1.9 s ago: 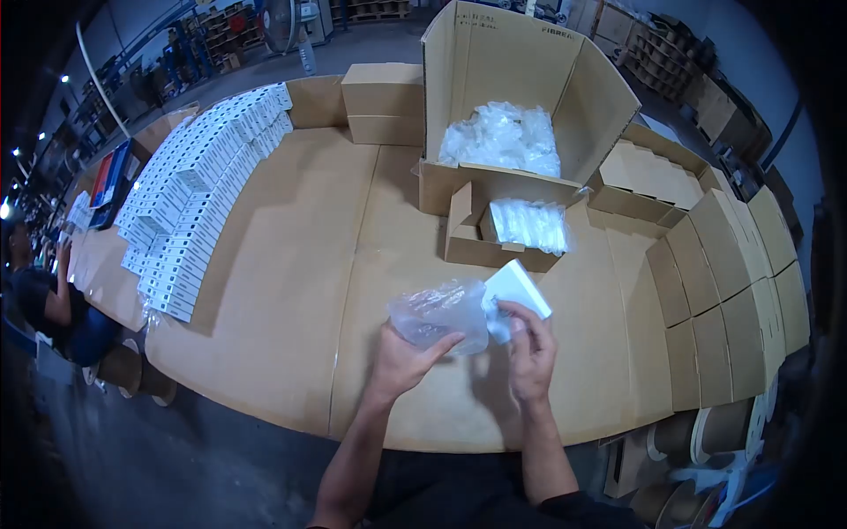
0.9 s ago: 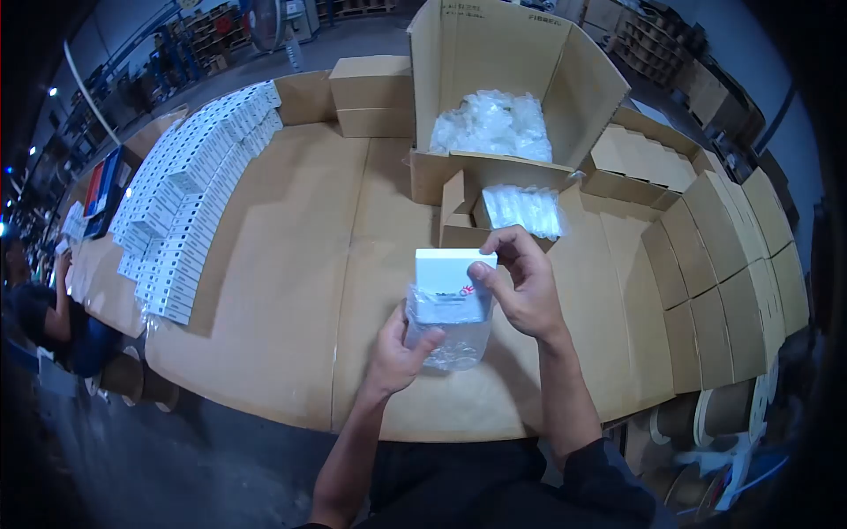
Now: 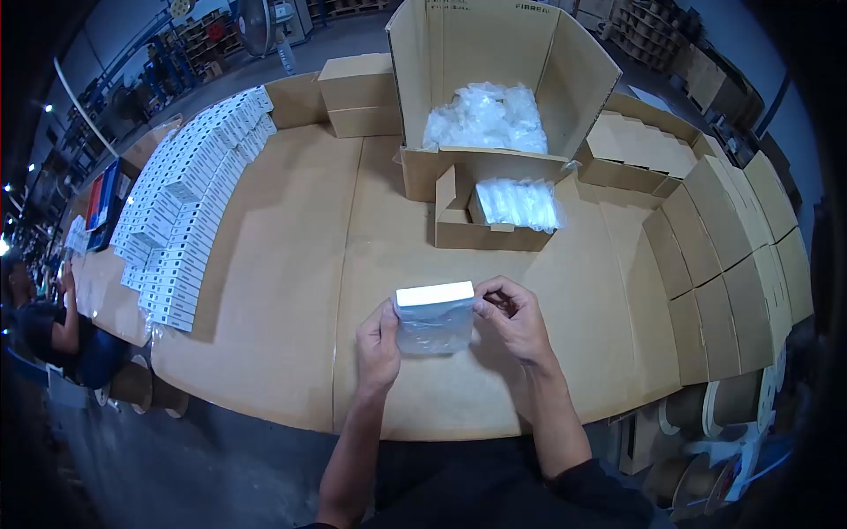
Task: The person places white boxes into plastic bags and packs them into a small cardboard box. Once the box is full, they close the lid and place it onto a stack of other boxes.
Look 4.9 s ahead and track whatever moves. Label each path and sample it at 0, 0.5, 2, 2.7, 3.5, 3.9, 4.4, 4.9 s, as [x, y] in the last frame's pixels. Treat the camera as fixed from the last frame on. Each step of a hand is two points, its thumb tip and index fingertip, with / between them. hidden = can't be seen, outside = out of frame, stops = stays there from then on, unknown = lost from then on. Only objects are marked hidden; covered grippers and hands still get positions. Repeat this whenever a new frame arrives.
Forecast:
small white box: [435, 311] [429, 309] [451, 312] [470, 270] [476, 191] [474, 197] stops
clear plastic bag: [434, 327] [428, 303] [449, 315] [466, 272] [477, 187] [475, 194] stops
left hand: [383, 306]/[411, 300] [373, 296]/[404, 292] [428, 320]/[420, 292] [438, 276]/[432, 243] [435, 255]/[436, 214] [434, 257]/[436, 216] [356, 282]/[352, 266] [177, 345]/[154, 326]
right hand: [473, 304]/[471, 298] [446, 316]/[454, 279] [463, 321]/[456, 296] [499, 283]/[503, 273] [483, 211]/[489, 205] [477, 214]/[484, 216] [410, 241]/[403, 205] [207, 322]/[178, 301]

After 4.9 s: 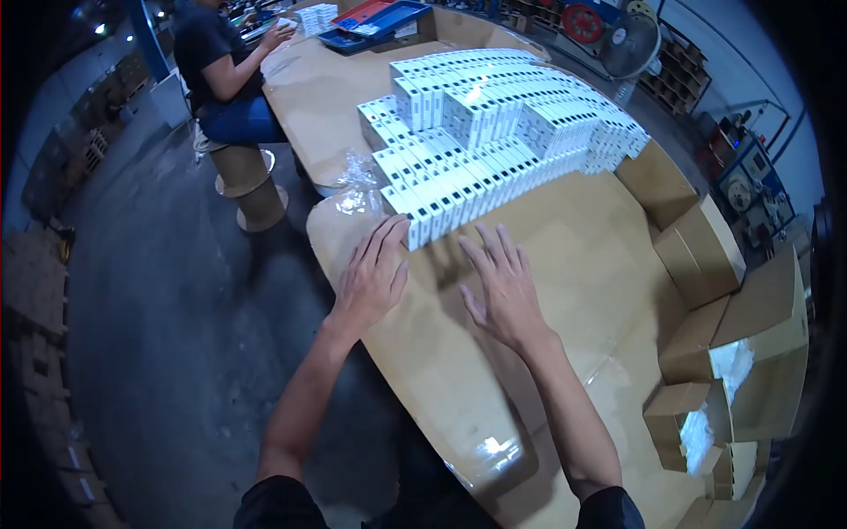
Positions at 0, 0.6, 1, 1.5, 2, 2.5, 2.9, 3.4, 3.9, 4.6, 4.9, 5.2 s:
small white box: [400, 218] [385, 224] [411, 269] [661, 402] [769, 405] [760, 385] [769, 391] [776, 375] [776, 412] [679, 502] [671, 498] [654, 502]
clear plastic bag: hidden hidden hidden hidden hidden [732, 369] [749, 389] [762, 359] [770, 379] [661, 496] [652, 499] [624, 513]
left hand: [403, 266]/[406, 224] [373, 242]/[385, 222] [390, 298]/[396, 286] [622, 427]/[634, 414] [720, 374]/[722, 361] [731, 366]/[730, 361] [766, 366]/[760, 363] [773, 344]/[762, 347] [779, 341]/[773, 328] [657, 510]/[657, 462] [654, 509]/[667, 499] [647, 497]/[649, 487]
right hand: [468, 290]/[466, 239] [433, 253]/[422, 208] [470, 272]/[484, 211] [653, 408]/[651, 387] [766, 408]/[762, 396] [743, 392]/[753, 378] [760, 391]/[757, 392] [768, 370]/[767, 369] [766, 407]/[761, 410] [661, 509]/[653, 506] [645, 506]/[650, 503] [629, 512]/[634, 508]

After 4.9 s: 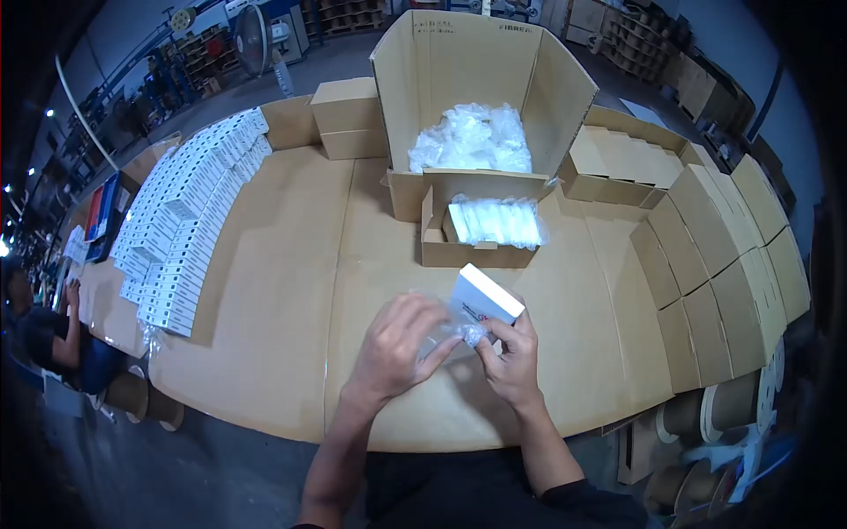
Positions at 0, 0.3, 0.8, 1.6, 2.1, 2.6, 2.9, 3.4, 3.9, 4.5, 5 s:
small white box: [484, 300] [475, 319] [506, 312] [435, 296] [441, 313] [418, 307] [416, 315] [423, 324] [428, 329] [434, 324] [444, 319]
clear plastic bag: [447, 327] [447, 358] [450, 323] [432, 346] [436, 350] [421, 341] [418, 340] [423, 318] [427, 321] [427, 326] [439, 322]
left hand: [455, 333]/[445, 316] [452, 326]/[428, 321] [427, 329]/[405, 293] [446, 353]/[418, 324] [442, 350]/[423, 322] [383, 320]/[400, 309] [373, 318]/[387, 297] [379, 318]/[382, 290] [405, 317]/[422, 316] [375, 310]/[383, 304] [430, 334]/[418, 308]
right hand: [467, 333]/[474, 325] [463, 351]/[472, 342] [482, 342]/[488, 342] [461, 306]/[486, 287] [456, 301]/[469, 286] [453, 323]/[456, 313] [455, 318]/[456, 310] [435, 332]/[442, 292] [451, 319]/[445, 307] [453, 333]/[456, 310] [462, 326]/[462, 306]

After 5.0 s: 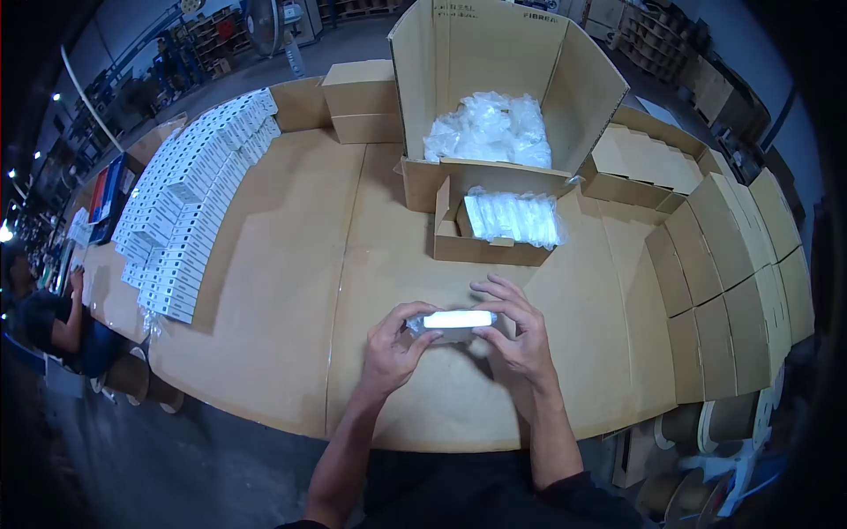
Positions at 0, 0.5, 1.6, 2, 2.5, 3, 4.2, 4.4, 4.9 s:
small white box: [458, 323] [487, 246] [468, 207] [461, 211] stops
clear plastic bag: [453, 325] [484, 244] [467, 204] [462, 210] stops
small white box: hidden hidden hidden hidden [141, 236] [141, 253] [511, 95] stops
clear plastic bag: hidden hidden hidden hidden hidden hidden hidden [459, 135] [485, 103]
left hand: [440, 334]/[429, 307] [428, 267]/[443, 233] [419, 272]/[427, 234] [238, 284]/[233, 265] [140, 248]/[133, 226] [140, 265]/[135, 253] [464, 127]/[456, 119] [456, 142]/[447, 133] [483, 92]/[478, 93]
right hand: [475, 328]/[476, 307] [508, 266]/[515, 260] [461, 229]/[470, 229] [306, 245]/[292, 221] [154, 229]/[130, 202] [153, 226]/[131, 206] [501, 114]/[509, 114] [492, 110]/[505, 113] [492, 118]/[505, 100]

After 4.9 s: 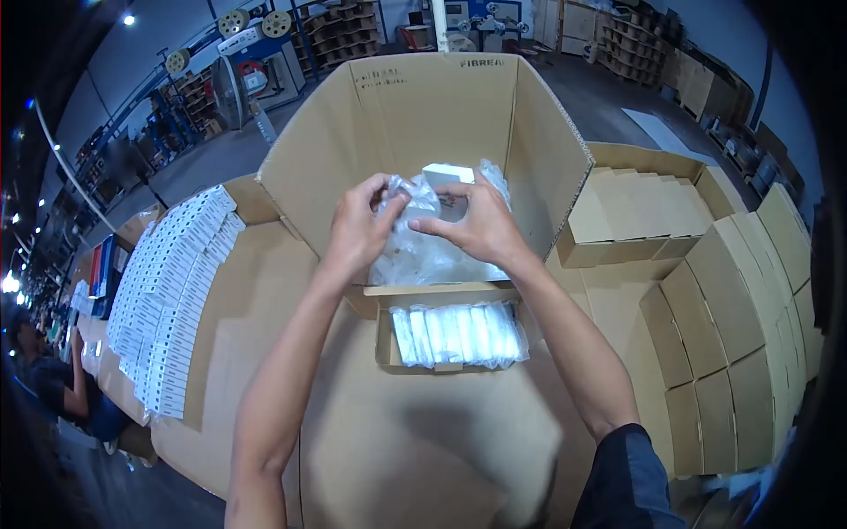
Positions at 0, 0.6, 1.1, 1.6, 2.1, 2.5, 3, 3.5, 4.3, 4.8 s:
small white box: [449, 184] [420, 351] [419, 449] [411, 452] [398, 462] [424, 456] [447, 445] [364, 468] [365, 447] [348, 429]
clear plastic bag: [412, 206] [381, 405] [357, 466] [357, 481] [380, 488] [383, 476] [380, 467] [380, 469] [384, 477] [363, 470]
left hand: [404, 194]/[403, 193] [309, 373]/[313, 369] [321, 459]/[337, 453] [333, 472]/[309, 464] [366, 464]/[357, 452] [318, 427]/[304, 406] [393, 488]/[374, 457] [397, 489]/[373, 456] [351, 453]/[368, 435] [328, 445]/[346, 424]
right hand: [416, 230]/[440, 193] [423, 369]/[426, 388] [402, 476]/[409, 453] [394, 475]/[402, 468] [391, 484]/[400, 476] [414, 480]/[422, 476] [457, 465]/[448, 459] [367, 502]/[366, 490] [373, 486]/[351, 445] [382, 462]/[383, 453]

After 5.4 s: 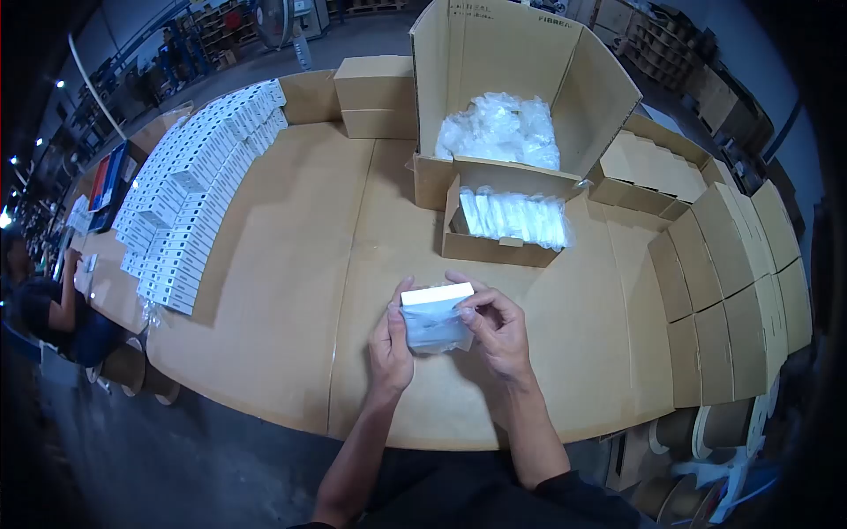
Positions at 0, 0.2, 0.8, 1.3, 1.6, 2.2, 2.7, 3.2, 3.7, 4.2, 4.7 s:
small white box: [438, 312] [425, 318] [439, 318] [442, 320] [442, 326] [495, 278] [486, 200] [458, 201] [451, 208] [451, 208] hidden
clear plastic bag: [438, 327] [426, 311] [438, 312] [439, 312] [443, 322] [491, 279] [488, 197] [460, 197] [454, 207] [454, 207] hidden
left hand: [388, 308]/[400, 281] [376, 300]/[400, 277] [424, 321]/[423, 299] [405, 304]/[421, 301] [398, 304]/[404, 297] [439, 275]/[445, 236] [419, 254]/[428, 219] [413, 256]/[428, 221] [408, 255]/[423, 221] [254, 257]/[250, 251] [147, 230]/[137, 203]
right hand: [461, 312]/[458, 306] [460, 315]/[458, 311] [477, 296]/[475, 294] [460, 339]/[452, 320] [460, 338]/[458, 311] [520, 296]/[524, 282] [498, 225]/[508, 211] [456, 213]/[463, 207] [440, 251]/[456, 218] [307, 230]/[293, 203] [165, 207]/[142, 179]

